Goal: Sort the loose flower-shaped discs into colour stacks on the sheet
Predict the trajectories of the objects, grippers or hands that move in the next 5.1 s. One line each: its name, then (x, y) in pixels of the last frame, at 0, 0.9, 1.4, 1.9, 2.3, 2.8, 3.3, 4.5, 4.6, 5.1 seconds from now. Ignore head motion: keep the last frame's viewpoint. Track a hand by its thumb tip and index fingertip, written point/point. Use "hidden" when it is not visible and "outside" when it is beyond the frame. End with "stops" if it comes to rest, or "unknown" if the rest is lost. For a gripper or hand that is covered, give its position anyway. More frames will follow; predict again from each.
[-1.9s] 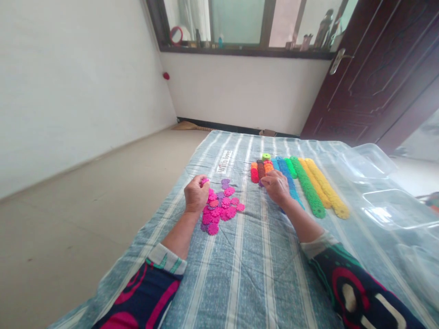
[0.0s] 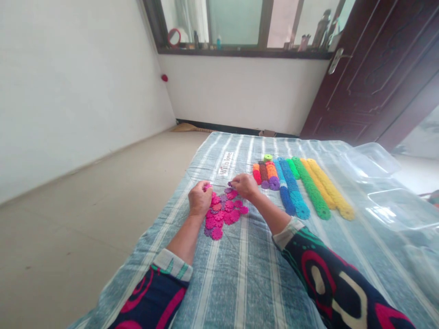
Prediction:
purple flower disc: (230, 184) (261, 187) (265, 184) (266, 184) (266, 186) (266, 186) (266, 186) hidden hidden hidden
purple flower disc: (228, 191) (228, 191) (228, 191) (228, 191) (228, 191) (228, 191) (228, 191) (266, 186) stops
right hand: (231, 183)/(231, 186) (261, 188)/(261, 193) (264, 185)/(263, 185) (266, 186)/(267, 184) (250, 197)/(250, 194) (246, 203)/(243, 202) (234, 194)/(237, 197) (268, 183)/(265, 187) (268, 183)/(265, 188) (256, 189)/(254, 190)

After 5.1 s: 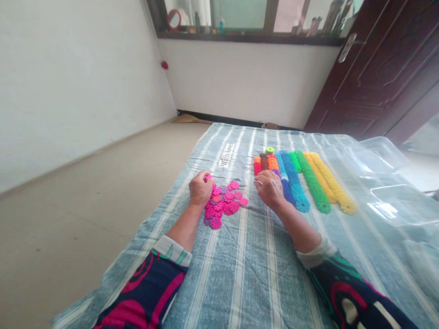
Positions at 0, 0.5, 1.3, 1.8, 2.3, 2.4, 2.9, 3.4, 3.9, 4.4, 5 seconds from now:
purple flower disc: (224, 189) (222, 190) (246, 180) (265, 180) stops
pink flower disc: (209, 176) (208, 176) (209, 177) (209, 176) (208, 176) (208, 176) (207, 176) (208, 176) (214, 179) (227, 180) (234, 184)
left hand: (210, 178)/(211, 174) (211, 178)/(212, 174) (211, 178)/(212, 174) (211, 177)/(212, 174) (211, 178)/(212, 174) (211, 178)/(211, 174) (209, 176)/(211, 174) (209, 177)/(211, 172) (218, 181)/(218, 174) (232, 183)/(230, 175) (239, 186)/(240, 184)
right hand: (256, 181)/(253, 183) (222, 193)/(225, 193) (247, 179)/(246, 181) (269, 177)/(266, 180) (241, 186)/(240, 189) (232, 194)/(231, 195) (234, 196)/(235, 199) (228, 200)/(228, 201) (234, 194)/(233, 195) (229, 193)/(232, 193) (236, 189)/(236, 191)

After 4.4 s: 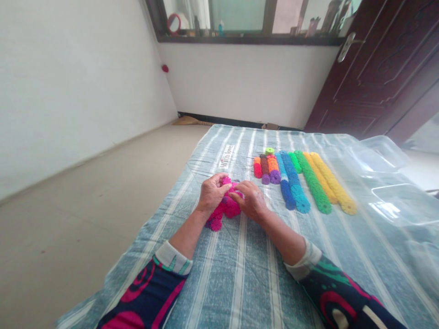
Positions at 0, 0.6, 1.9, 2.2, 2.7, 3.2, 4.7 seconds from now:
pink flower disc: (226, 182) (234, 185) (259, 175) stops
left hand: (231, 184)/(229, 177) (238, 187)/(240, 185) (228, 184)/(231, 182) (226, 183)/(229, 182) (210, 183)/(211, 183) (210, 185)/(210, 187) (213, 186)/(211, 186)
right hand: (229, 195)/(232, 194) (236, 190)/(236, 192) (259, 173)/(260, 176) (258, 174)/(260, 177) (263, 174)/(261, 177) (259, 178)/(259, 174) (243, 189)/(244, 194)

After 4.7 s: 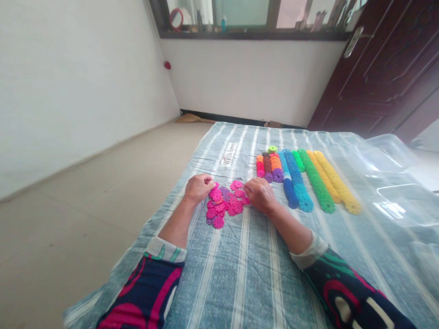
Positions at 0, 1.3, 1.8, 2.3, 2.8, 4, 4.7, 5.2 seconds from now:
pink flower disc: (244, 187) (262, 172) (261, 174) hidden hidden hidden hidden hidden
pink flower disc: hidden hidden hidden hidden hidden (248, 177) (261, 174) (261, 174)
left hand: (215, 184)/(213, 183) (222, 186)/(220, 188) (215, 194)/(212, 193) (217, 199)/(216, 197) (216, 198)/(219, 198) (225, 187)/(220, 189) (215, 192)/(212, 193) (218, 197)/(215, 196)
right hand: (246, 187)/(246, 192) (269, 169)/(265, 174) (265, 173)/(262, 177) (255, 175)/(254, 182) (248, 180)/(248, 188) (252, 177)/(250, 182) (267, 175)/(265, 179) (256, 176)/(256, 182)

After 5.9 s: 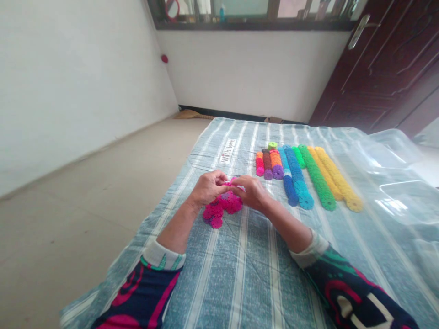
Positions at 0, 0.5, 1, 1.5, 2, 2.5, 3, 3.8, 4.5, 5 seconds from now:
pink flower disc: (229, 184) (247, 175) (259, 173) (258, 173) (258, 173) (259, 173) (259, 173) hidden hidden hidden
pink flower disc: (213, 183) (213, 183) (213, 183) (213, 183) (213, 183) (213, 181) (231, 183) (259, 174) (254, 177) (256, 176)
left hand: (232, 188)/(227, 184) (225, 181)/(222, 176) (208, 179)/(206, 180) (215, 180)/(212, 183) (214, 181)/(209, 183) (213, 175)/(211, 179) (233, 181)/(230, 184) (227, 179)/(226, 184) (228, 181)/(226, 186) (229, 182)/(226, 188)
right hand: (230, 188)/(230, 189) (251, 174)/(249, 180) (265, 172)/(263, 177) (259, 171)/(260, 176) (257, 172)/(257, 178) (250, 175)/(251, 181) (233, 186)/(231, 189) (262, 172)/(261, 176) (252, 177)/(251, 171) (251, 178)/(252, 175)

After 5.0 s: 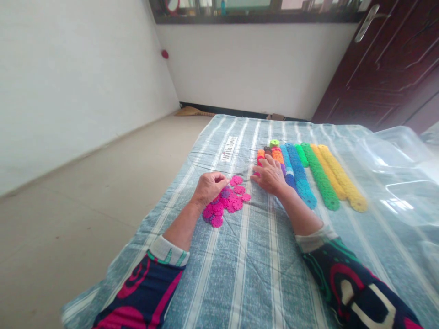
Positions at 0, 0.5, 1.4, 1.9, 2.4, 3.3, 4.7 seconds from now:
left hand: (229, 180)/(227, 186) (229, 181)/(226, 187) (229, 183)/(227, 188) (229, 182)/(227, 188) (234, 186)/(234, 188) (243, 197)/(241, 196) (254, 173)/(252, 173)
right hand: (252, 176)/(254, 173) (258, 173)/(256, 169) (262, 172)/(261, 170) (267, 169)/(265, 171) (279, 208)/(281, 217) (277, 214)/(279, 221) (275, 213)/(277, 220)

